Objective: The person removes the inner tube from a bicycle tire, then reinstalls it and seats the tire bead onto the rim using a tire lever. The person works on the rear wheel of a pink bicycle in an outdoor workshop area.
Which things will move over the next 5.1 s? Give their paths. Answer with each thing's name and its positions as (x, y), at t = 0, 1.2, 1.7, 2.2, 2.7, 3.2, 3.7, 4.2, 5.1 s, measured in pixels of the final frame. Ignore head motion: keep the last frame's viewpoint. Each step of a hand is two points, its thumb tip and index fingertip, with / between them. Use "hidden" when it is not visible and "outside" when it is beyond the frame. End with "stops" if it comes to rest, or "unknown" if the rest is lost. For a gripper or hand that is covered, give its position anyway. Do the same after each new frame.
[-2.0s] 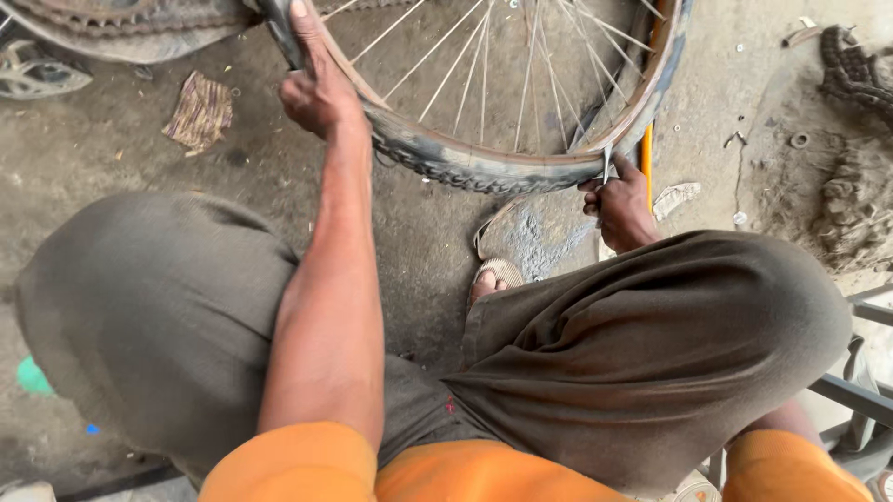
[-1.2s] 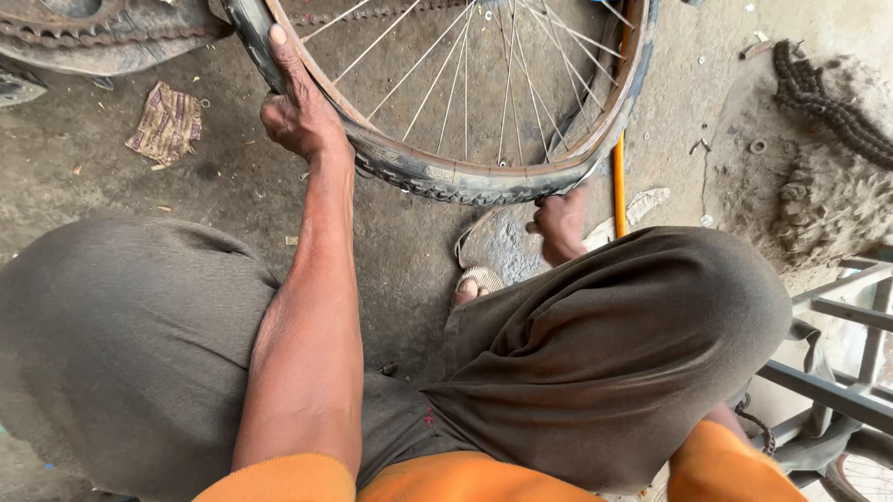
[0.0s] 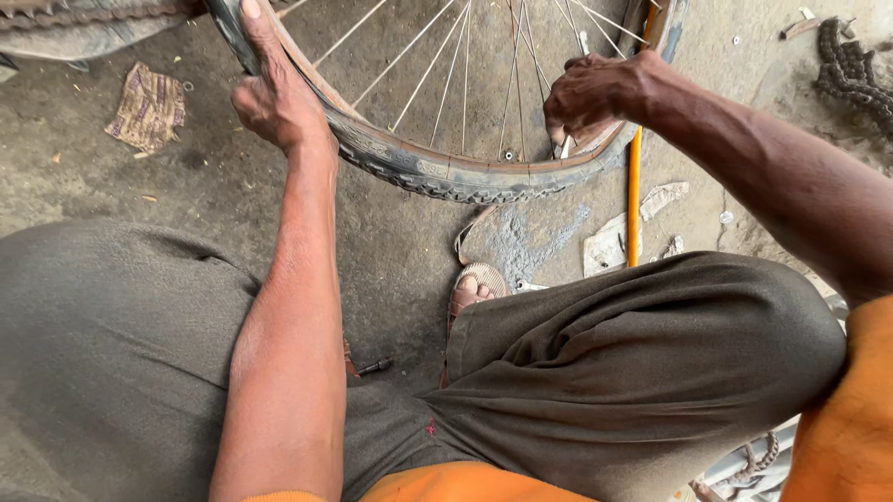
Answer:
metal tire lever: (573, 98) (583, 172) (582, 167) (574, 156) (578, 143) (563, 104) (552, 110) (564, 114) (585, 121)
bicycle rear wheel with worn tire: (467, 45) (475, 26) outside outside outside (453, 30) (455, 44) (460, 45) (464, 37)
left hand: (250, 4)/(286, 77) (290, 32)/(340, 95) (293, 31)/(328, 112) (305, 41)/(325, 83) outside/(276, 35) outside/(303, 56) (244, 6)/(300, 59) (256, 23)/(311, 74) (276, 23)/(315, 66)
right hand: (581, 122)/(571, 130) (570, 191)/(586, 148) (568, 201)/(583, 156) (551, 205)/(588, 151) (621, 138)/(585, 143) (567, 121)/(565, 133) (553, 124)/(549, 141) (571, 165)/(581, 164) (609, 96)/(583, 114)

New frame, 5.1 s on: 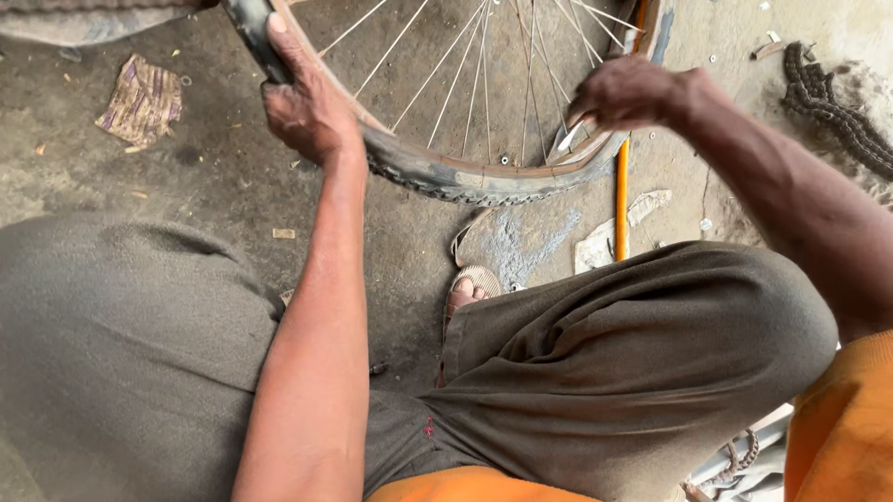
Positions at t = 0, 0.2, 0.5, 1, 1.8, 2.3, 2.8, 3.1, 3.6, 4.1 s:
metal tire lever: (572, 131) (568, 112) (556, 114) (560, 141) (565, 182) (573, 175) (568, 159) (597, 144) (570, 116) (542, 131)
bicycle rear wheel with worn tire: (460, 45) (462, 56) (460, 61) (459, 42) (462, 44) (463, 12) outside (447, 28) (447, 60) (449, 66)
left hand: (273, 23)/(309, 69) (274, 29)/(306, 77) (266, 26)/(300, 70) (269, 20)/(305, 63) (287, 25)/(320, 72) (316, 61)/(344, 106) (290, 51)/(302, 90) (266, 34)/(301, 83) (264, 52)/(301, 88) (242, 22)/(283, 81)
right hand: (595, 107)/(569, 124) (574, 132)/(560, 142) (558, 136)/(554, 151) (579, 167)/(580, 171) (566, 209)/(557, 160) (560, 206)/(586, 159) (558, 181)/(577, 156) (617, 151)/(615, 156) (591, 124)/(585, 139) (536, 145)/(540, 164)

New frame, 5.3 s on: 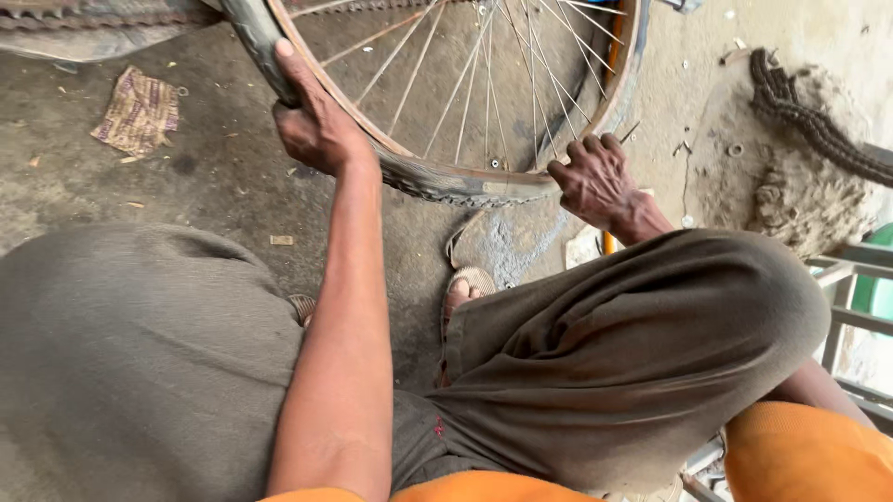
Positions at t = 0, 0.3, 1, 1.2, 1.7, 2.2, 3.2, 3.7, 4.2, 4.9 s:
metal tire lever: (603, 153) (606, 154) (614, 154) (616, 155) (614, 173) (564, 183) (571, 173) (483, 125) (483, 138) (476, 143)
bicycle rear wheel with worn tire: (453, 45) (456, 40) (453, 58) (461, 69) (466, 43) (462, 45) (454, 60) (461, 76) (464, 91) (461, 95)
left hand: (281, 46)/(317, 85) (285, 33)/(317, 76) (302, 83)/(328, 116) (293, 69)/(323, 103) (303, 47)/(333, 83) (311, 62)/(336, 93) (321, 107)/(342, 129) (316, 106)/(340, 136) (307, 108)/(326, 130) (303, 109)/(330, 134)
right hand: (569, 182)/(562, 175) (572, 163)/(566, 151) (575, 164)/(566, 173) (582, 184)/(565, 179) (574, 180)/(564, 176) (573, 211)/(561, 157) (595, 184)/(561, 161) (478, 141)/(500, 150) (474, 159)/(480, 166) (469, 161)/(475, 182)

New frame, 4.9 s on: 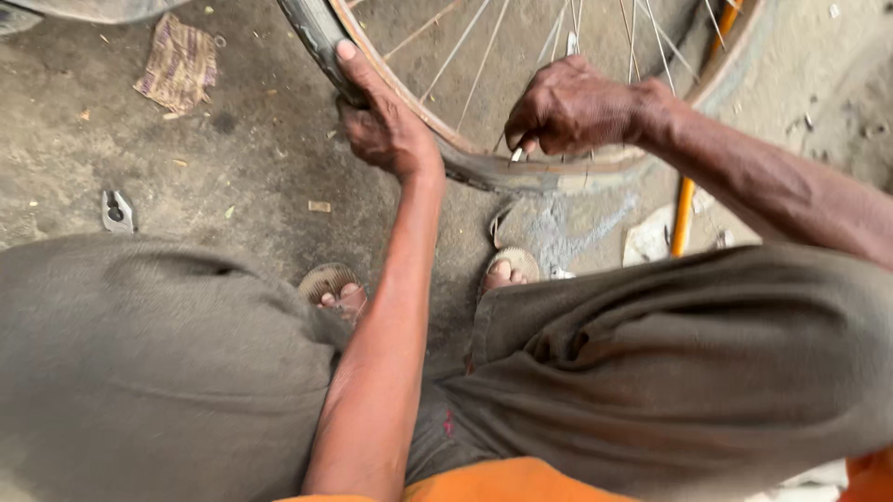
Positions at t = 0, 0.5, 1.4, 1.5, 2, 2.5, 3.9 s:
metal tire lever: (541, 103) (548, 126) (557, 159) (553, 175) (568, 155) (585, 134) (581, 169)
bicycle rear wheel with worn tire: (530, 45) (540, 14) outside outside (525, 13) (524, 20) outside
left hand: (350, 59)/(381, 84) (421, 73)/(439, 93) (406, 44)/(426, 69) (395, 38)/(420, 68) outside/(373, 33) (322, 2)/(348, 33) (508, 136)/(511, 135)
right hand: (531, 124)/(536, 148) (601, 172)/(575, 150) (598, 207)/(571, 155) (576, 197)/(564, 145) (548, 219)/(514, 171) (616, 113)/(596, 132) (574, 228)/(582, 178)

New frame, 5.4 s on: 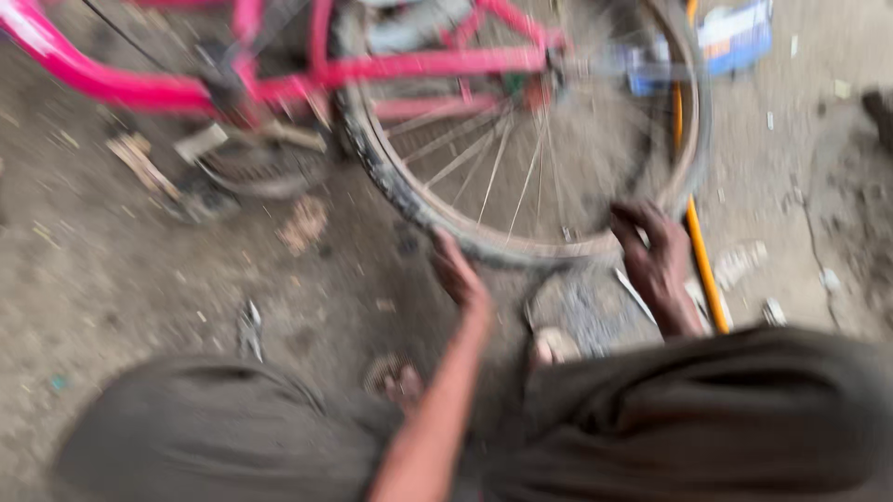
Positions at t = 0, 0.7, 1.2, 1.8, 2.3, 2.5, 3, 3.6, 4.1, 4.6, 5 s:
bicycle rear wheel with worn tire: (530, 81) (527, 118) (527, 125) (525, 134) (518, 152) (519, 151) (516, 142) (528, 139) (522, 149) (530, 164) (532, 160)
left hand: (447, 233)/(441, 228) (425, 199)/(431, 204) (367, 176)/(346, 150) (510, 279)/(499, 224) (502, 277)/(518, 248) (516, 272)/(525, 248) (518, 270)/(525, 255) (387, 226)/(432, 208) (392, 258)/(433, 224) (368, 255)/(404, 225) (374, 236)/(421, 212)
right hand: (617, 226)/(615, 208) (542, 258)/(545, 228) (514, 286)/(535, 236) (525, 279)/(546, 239) (534, 285)/(546, 248) (537, 291)/(547, 248) (538, 285)/(546, 253) (515, 284)/(514, 226) (513, 293)/(510, 239) (490, 292)/(490, 247) (492, 279)/(489, 248)

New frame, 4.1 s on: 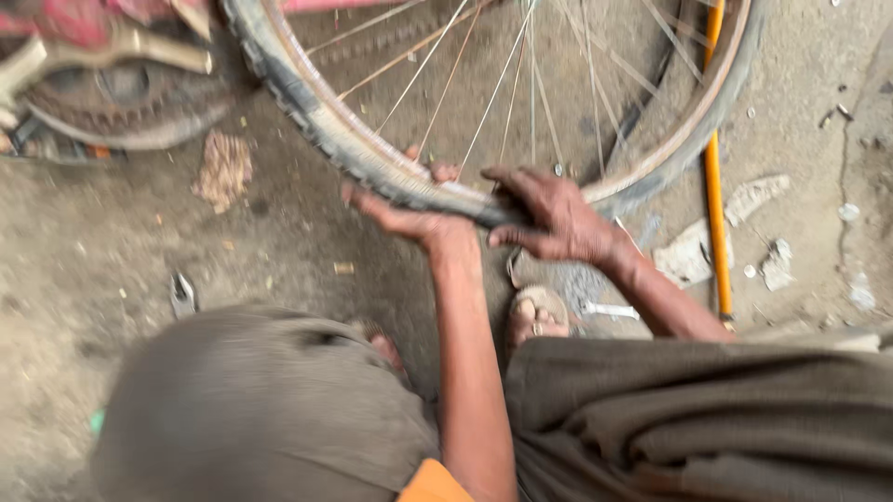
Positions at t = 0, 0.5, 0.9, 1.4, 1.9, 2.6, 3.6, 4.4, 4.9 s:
bicycle rear wheel with worn tire: (502, 49) (517, 79) (522, 75) (516, 84) (517, 70) (517, 84) (519, 96) outside outside
left hand: (341, 204)/(391, 152) (310, 204)/(355, 156) (316, 175)/(373, 140) (319, 182)/(371, 149) (319, 189)/(365, 145) (320, 188)/(362, 142) (320, 198)/(373, 150) (254, 170)/(299, 122) (201, 105)/(199, 97)
right hand: (489, 244)/(486, 174) (461, 248)/(461, 186) (463, 232)/(460, 187) (467, 215)/(465, 190) (489, 195)/(488, 129) (478, 198)/(471, 132) (443, 177)/(437, 118) (496, 219)/(477, 153) (657, 282)/(673, 275)

